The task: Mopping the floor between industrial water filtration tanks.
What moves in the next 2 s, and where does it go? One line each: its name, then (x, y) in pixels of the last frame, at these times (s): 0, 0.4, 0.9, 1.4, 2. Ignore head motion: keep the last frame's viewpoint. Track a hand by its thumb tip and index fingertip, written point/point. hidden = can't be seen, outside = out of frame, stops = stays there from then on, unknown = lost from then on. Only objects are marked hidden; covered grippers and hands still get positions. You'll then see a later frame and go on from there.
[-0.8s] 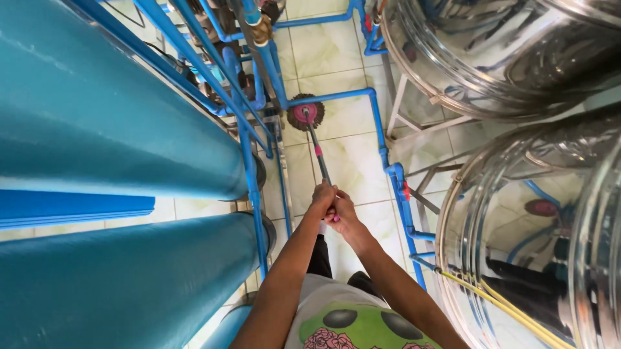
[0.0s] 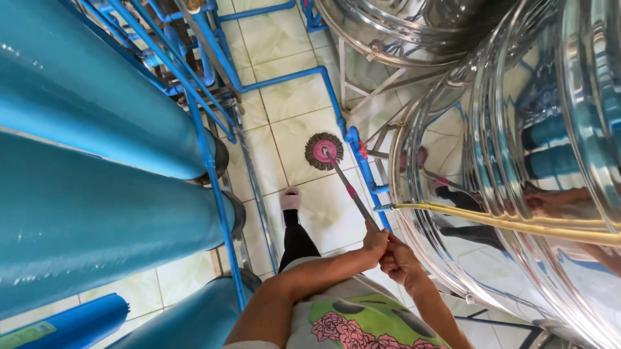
spin mop with pink head and gray handle: (347, 185) (329, 133) (314, 99) (288, 99) (304, 86)
left hand: (385, 229)/(366, 220) (352, 174)/(343, 170) (323, 135)/(321, 134) (311, 136)/(307, 139) (314, 126)/(312, 127)
right hand: (384, 241)/(381, 231) (346, 177)/(344, 173) (316, 136)/(314, 130) (308, 142)/(305, 135) (311, 130)/(311, 131)

